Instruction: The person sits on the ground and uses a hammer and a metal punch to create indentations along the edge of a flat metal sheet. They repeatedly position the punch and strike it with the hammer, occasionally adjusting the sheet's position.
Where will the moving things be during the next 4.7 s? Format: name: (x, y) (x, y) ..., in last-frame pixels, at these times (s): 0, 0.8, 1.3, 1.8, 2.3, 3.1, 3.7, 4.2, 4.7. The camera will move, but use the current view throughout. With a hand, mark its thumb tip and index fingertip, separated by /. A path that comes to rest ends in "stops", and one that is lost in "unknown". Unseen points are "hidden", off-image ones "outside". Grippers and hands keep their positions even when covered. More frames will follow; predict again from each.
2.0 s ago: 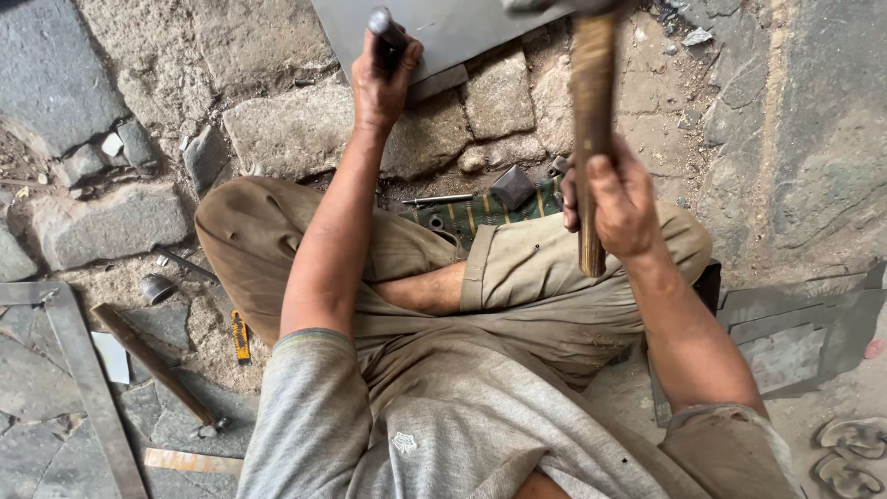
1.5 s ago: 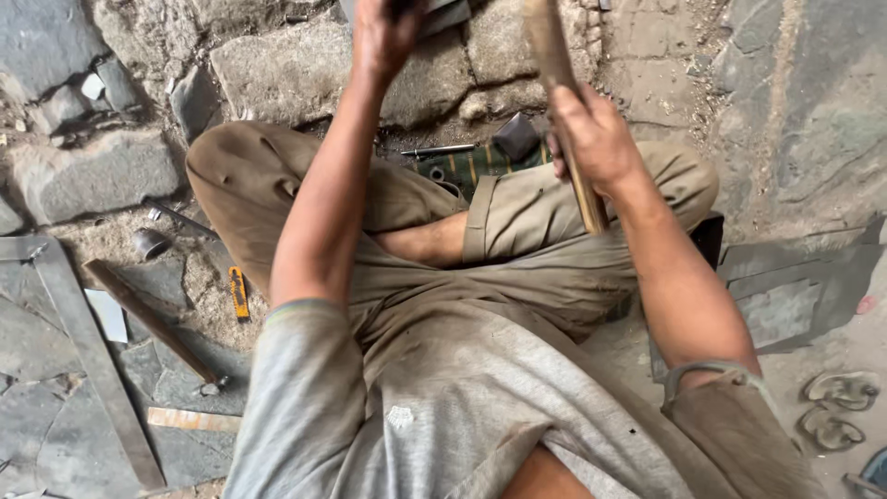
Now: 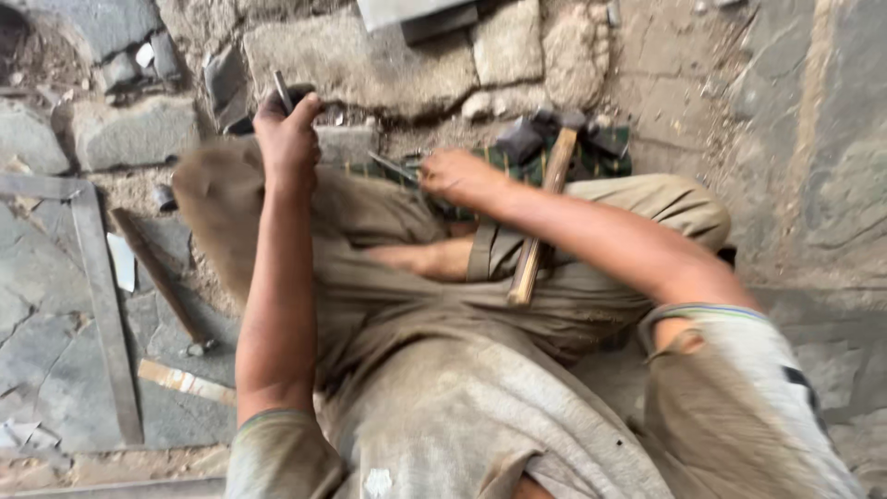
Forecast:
ball-peen hammer with light wooden handle: (546, 201) (546, 201) (567, 193) (597, 173) (550, 153) (762, 262) (523, 96) (824, 106) (497, 30)
long flat metal sheet: (409, 10) outside outside outside outside outside outside outside outside
metal punch held with a thin rod: (284, 96) outside (369, 33) (305, 33) (377, 23) (424, 19) (342, 43) outside outside
small hollow metal cylinder: (413, 165) (441, 50) hidden hidden hidden hidden hidden (424, 55) (424, 55)
left hand: (315, 94)/(311, 89) outside (392, 37)/(389, 40) (317, 26)/(317, 12) (377, 10)/(369, 4) (429, 24)/(424, 19) (366, 35)/(359, 29) outside outside
right hand: (432, 183)/(429, 179) (432, 67)/(444, 35) (567, 143)/(619, 105) (585, 150)/(584, 144) (543, 202)/(539, 182) (618, 214)/(600, 157) (542, 154)/(542, 157) (567, 121)/(562, 98) (521, 100)/(541, 114)

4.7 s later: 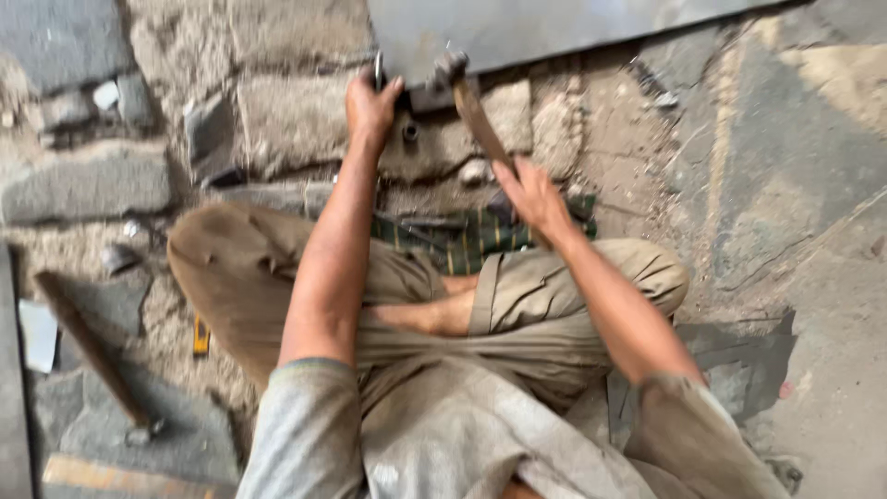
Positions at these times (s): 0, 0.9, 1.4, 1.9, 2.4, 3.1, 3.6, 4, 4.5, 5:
ball-peen hammer with light wooden handle: (478, 122) (497, 234) (497, 234) (497, 234) (509, 216) (732, 234) (517, 160) (702, 130) (505, 142) (495, 223)
long flat metal sheet: (554, 28) (549, 65) (555, 89) (559, 93) (559, 93) (559, 93) (559, 93) (575, 68) (572, 53) (511, 93)
metal punch held with a thin rod: (380, 72) (260, 115) (271, 109) (244, 140) (373, 91) (411, 104) (346, 130) (359, 107) (353, 94) (253, 144)
left hand: (401, 79)/(384, 66) (286, 106)/(282, 104) (293, 110)/(289, 106) (250, 117)/(248, 110) (381, 88)/(360, 74) (424, 108)/(413, 102) (367, 117)/(361, 113) (380, 77)/(364, 91) (370, 73)/(364, 85) (264, 114)/(269, 123)
right hand: (500, 172)/(509, 185) (554, 80)/(550, 86) (540, 112)/(535, 120) (524, 147)/(527, 164) (507, 252)/(503, 229) (581, 215)/(564, 189) (531, 205)/(520, 217) (627, 196)/(597, 180) (517, 182)/(512, 201) (503, 212)/(488, 241)

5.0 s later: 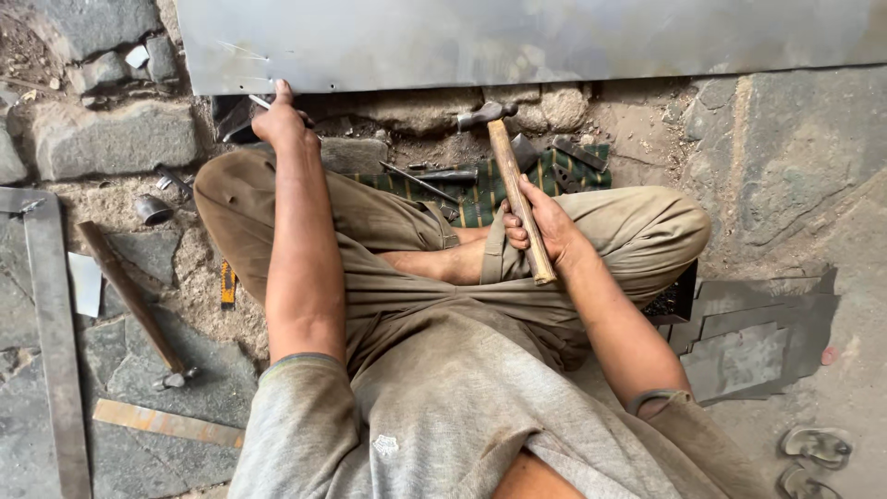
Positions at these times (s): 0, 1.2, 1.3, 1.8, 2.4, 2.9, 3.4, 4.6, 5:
ball-peen hammer with light wooden handle: (516, 187) (523, 190) (532, 187) (692, 126) (539, 120) (822, 119) (518, 126) (528, 190) (554, 165)
long flat metal sheet: (534, 40) (530, 32) (530, 32) (530, 32) (530, 32) outside outside (497, 29) (497, 29)
metal punch held with a thin rod: (269, 107) (383, 58) (385, 54) (420, 59) (381, 65) (370, 45) (371, 35) (385, 61) (399, 55)
left hand: (279, 75)/(284, 85) (382, 42)/(376, 39) (385, 42)/(378, 39) (436, 62)/(424, 58) (398, 68)/(395, 64) (393, 30)/(372, 34) (388, 34)/(360, 29) (385, 49)/(352, 46) (417, 49)/(404, 50)
right hand: (523, 175)/(508, 206) (534, 185)/(517, 216) (545, 189)/(521, 217) (662, 188)/(621, 177) (556, 166)/(543, 180) (644, 138)/(619, 114) (531, 151)/(521, 181) (542, 187)/(521, 221) (572, 189)/(549, 211)

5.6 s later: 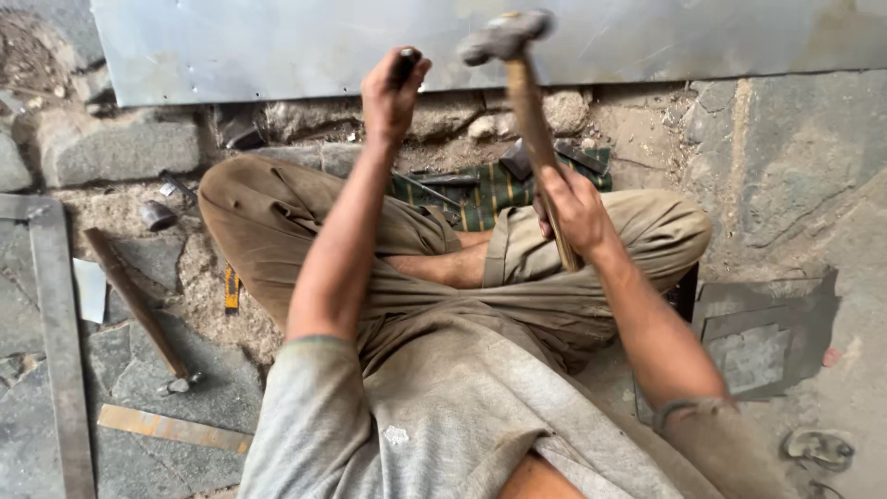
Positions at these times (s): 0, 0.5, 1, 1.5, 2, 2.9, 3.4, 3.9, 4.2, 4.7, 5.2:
ball-peen hammer with light wooden handle: (535, 132) (769, 85) (523, 107) (522, 198) (519, 197) (724, 157) (562, 120) (770, 101) (516, 106) (552, 168) (549, 167)
long flat metal sheet: (492, 43) (515, 6) (504, 7) (449, 53) (461, 49) (451, 46) (451, 46) (451, 10) (452, 10) (459, 36) (446, 46)
metal punch held with a thin rod: (403, 67) (374, 63) (374, 57) (280, 92) (265, 114) (437, 71) (403, 56) (376, 64) (385, 59) (289, 80) (282, 106)
left hand: (418, 65)/(414, 63) (396, 59)/(386, 66) (393, 48)/(368, 47) (299, 80)/(292, 84) (291, 102)/(291, 109) (445, 68)/(441, 68) (414, 61)/(412, 57) (401, 63)/(388, 66) (404, 55)/(386, 57) (321, 74)/(310, 78) (302, 96)/(300, 101)
right hand: (550, 174)/(538, 189) (677, 185)/(634, 171) (537, 148)/(531, 172) (533, 187)/(516, 221) (529, 188)/(511, 221) (706, 212)/(663, 206) (569, 168)/(551, 181) (707, 173)/(667, 157) (527, 124)/(525, 121) (564, 179)/(544, 210) (562, 174)/(539, 203)

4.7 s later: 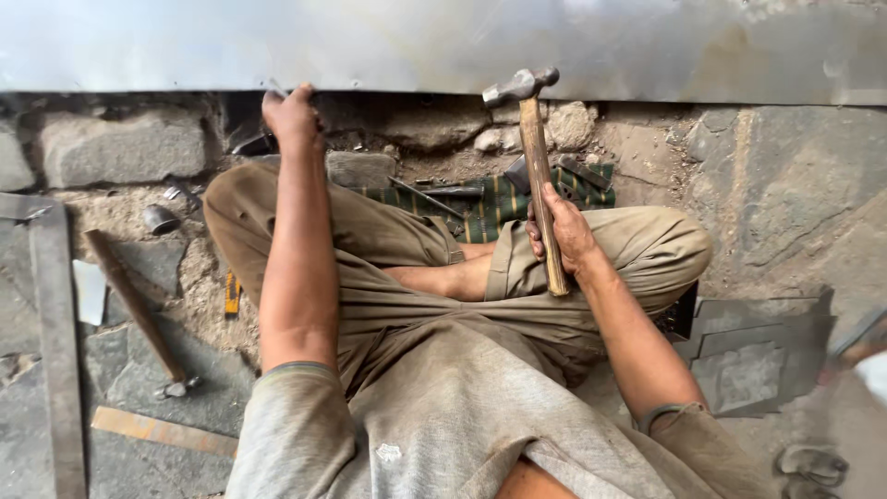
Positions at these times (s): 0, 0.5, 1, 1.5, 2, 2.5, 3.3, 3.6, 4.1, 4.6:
ball-peen hammer with light wooden handle: (538, 173) (535, 171) (561, 157) (773, 233) (557, 130) (815, 194) (512, 195) (506, 198) stops
long flat metal sheet: (443, 46) (431, 55) (441, 58) (441, 58) (441, 58) (445, 19) (442, 56) (447, 64) stops
metal punch held with a thin rod: (277, 91) (271, 117) (388, 75) (421, 79) (362, 87) (375, 70) (270, 89) (258, 102) (268, 103) (255, 121)
left hand: (309, 85)/(297, 89) (290, 106)/(288, 112) (388, 64)/(377, 60) (434, 83)/(425, 75) (386, 85)/(383, 81) (400, 56)/(388, 62) (292, 75)/(286, 81) (279, 80)/(277, 90) (290, 81)/(288, 93) (283, 101)/(281, 102)
right hand: (550, 184)/(532, 215) (547, 179)/(526, 208) (580, 191)/(547, 216) (775, 246)/(742, 196) (568, 182)/(552, 192) (704, 200)/(664, 145) (522, 188)/(506, 222) (518, 190)/(502, 223) stops

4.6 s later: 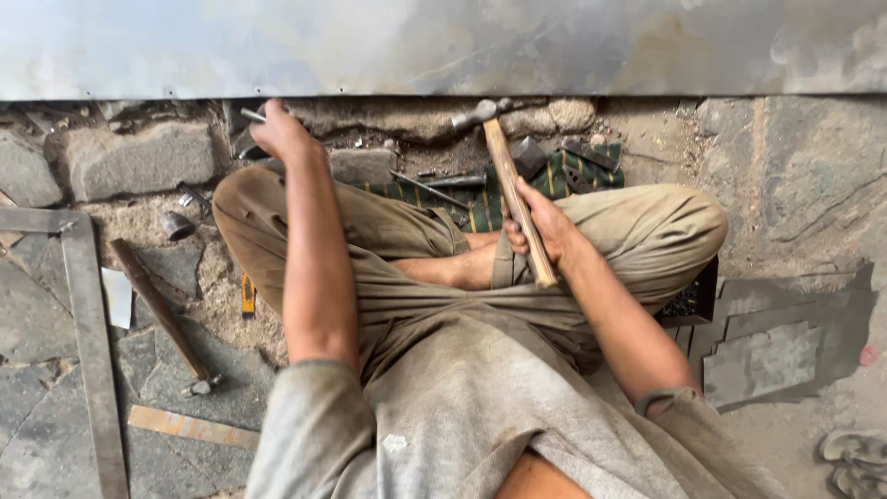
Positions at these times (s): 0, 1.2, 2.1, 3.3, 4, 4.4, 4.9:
ball-peen hammer with light wooden handle: (513, 190) (489, 109) (787, 138) (528, 204) (528, 204) (528, 204) (514, 195)
long flat metal sheet: (443, 47) (444, 46) (434, 12) (389, 51) (425, 54) (427, 47) (416, 49)
metal punch held with a thin rod: (256, 118) (424, 63) (360, 66) (269, 121) (284, 129) (281, 125) (391, 61)
left hand: (283, 96)/(281, 97) (436, 66)/(429, 60) (388, 49)/(381, 60) (277, 92)/(280, 96) (280, 92)/(284, 106) (274, 100)/(280, 106) (393, 50)/(381, 42)
right hand: (522, 179)/(508, 213) (537, 161)/(526, 165) (609, 149)/(585, 116) (580, 71)/(581, 58) (568, 69)/(565, 74) (568, 71)/(564, 78) (509, 218)/(511, 212)

